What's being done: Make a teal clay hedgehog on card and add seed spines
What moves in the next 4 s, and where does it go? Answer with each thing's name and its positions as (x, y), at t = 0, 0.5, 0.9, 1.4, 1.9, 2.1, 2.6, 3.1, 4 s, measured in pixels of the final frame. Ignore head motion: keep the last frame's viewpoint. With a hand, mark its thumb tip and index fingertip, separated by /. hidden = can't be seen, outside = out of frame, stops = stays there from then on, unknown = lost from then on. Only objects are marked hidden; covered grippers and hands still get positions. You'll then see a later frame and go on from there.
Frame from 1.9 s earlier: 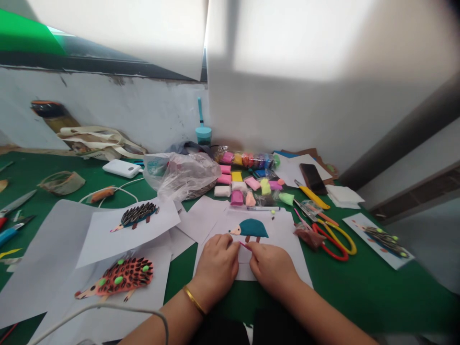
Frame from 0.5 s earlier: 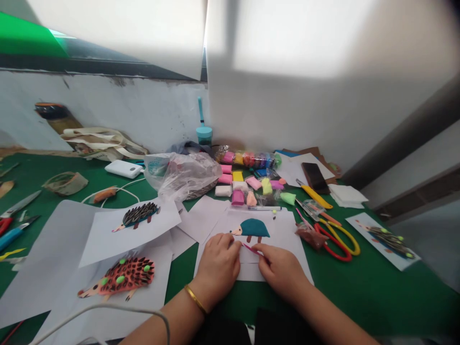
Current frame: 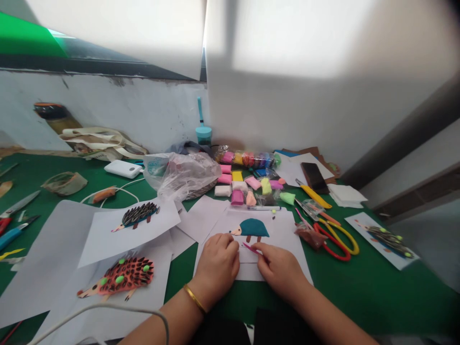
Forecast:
left hand: (235, 252)/(238, 253) (236, 254)/(241, 251) (236, 255)/(245, 247) (237, 254)/(248, 241) (238, 256)/(245, 250) (239, 257)/(247, 249) (239, 257)/(251, 243) stops

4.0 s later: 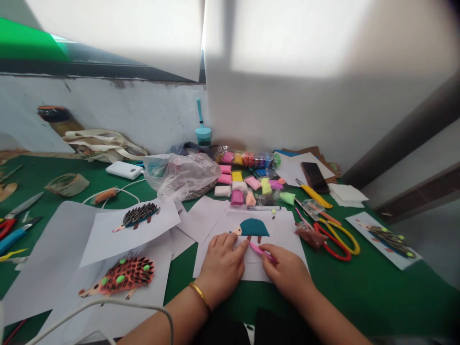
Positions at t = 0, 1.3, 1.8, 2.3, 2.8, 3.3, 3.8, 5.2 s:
pink plastic sculpting tool: (261, 252) (262, 250) (265, 247) (271, 241) (274, 240) (261, 248) (261, 250) (269, 245)
left hand: (240, 257)/(251, 240) (241, 257)/(253, 241) (241, 256)/(252, 238) (242, 256)/(251, 239) (239, 255)/(248, 240) (235, 255)/(243, 245) (239, 256)/(244, 244) (223, 250)/(234, 242)
right hand: (265, 255)/(258, 248) (266, 254)/(259, 247) (268, 250)/(261, 243) (274, 246)/(268, 239) (278, 244)/(271, 236) (267, 253)/(259, 247) (267, 254)/(260, 247) (273, 249)/(268, 247)

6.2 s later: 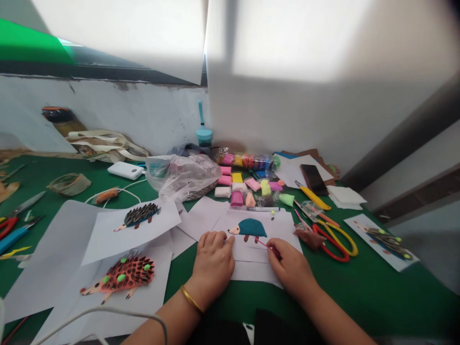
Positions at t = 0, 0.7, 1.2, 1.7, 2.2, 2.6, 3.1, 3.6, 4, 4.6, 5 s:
left hand: (229, 252)/(237, 239) (234, 254)/(240, 241) (236, 255)/(240, 241) (235, 255)/(240, 242) (235, 255)/(239, 241) (229, 247)/(232, 240) (228, 248)/(233, 239) (230, 250)/(235, 240) (240, 256)/(244, 242) (232, 249)/(238, 243) (239, 258)/(242, 247)

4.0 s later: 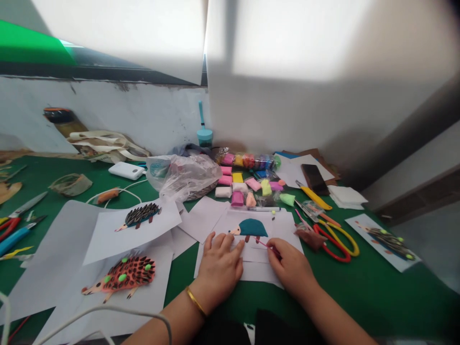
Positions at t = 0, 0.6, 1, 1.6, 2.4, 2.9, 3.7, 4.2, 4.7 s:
pink plastic sculpting tool: (267, 246) (268, 245) (269, 243) (269, 244) (269, 243) (269, 244) (256, 247) (251, 247) (246, 245)
left hand: (240, 256)/(245, 242) (233, 249)/(238, 243) (239, 258)/(242, 247) (235, 253)/(238, 249) (242, 261)/(244, 241) (244, 263)/(243, 241) (241, 260)/(242, 246) stops
right hand: (270, 249)/(267, 248) (272, 250)/(268, 248) (273, 248)/(270, 247) (273, 248)/(270, 247) (273, 248)/(269, 247) (272, 248)/(269, 246) (263, 249)/(259, 251) (258, 249)/(253, 252) (255, 249)/(252, 253)

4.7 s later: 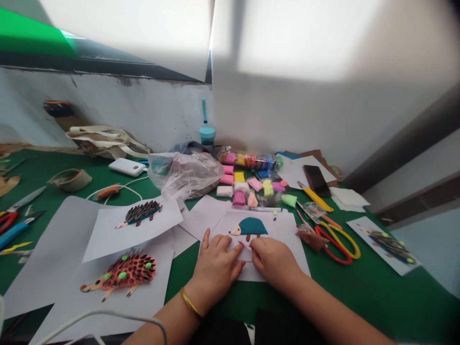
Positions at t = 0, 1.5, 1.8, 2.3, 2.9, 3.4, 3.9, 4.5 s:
pink plastic sculpting tool: (247, 245) (261, 247) (261, 246) (265, 241) (272, 239) (266, 240) (264, 240) (264, 250)
left hand: (243, 261)/(244, 246) (241, 258)/(243, 242) (240, 256)/(243, 242) (233, 246)/(245, 240) (236, 257)/(246, 242) (249, 265)/(254, 246) (254, 264)/(255, 242) (243, 260)/(250, 243)
right hand: (257, 250)/(253, 253) (266, 250)/(261, 250) (267, 249)/(262, 250) (270, 245)/(266, 245) (275, 243)/(272, 244) (270, 245)/(268, 246) (270, 245)/(267, 247) (271, 253)/(266, 254)

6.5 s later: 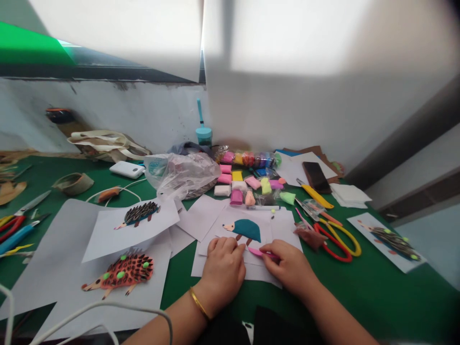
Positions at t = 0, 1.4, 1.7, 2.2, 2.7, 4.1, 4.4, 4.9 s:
left hand: (240, 259)/(247, 249) (241, 259)/(246, 253) (241, 259)/(248, 254) (242, 261)/(249, 246) (241, 260)/(247, 247) (224, 251)/(234, 240) stops

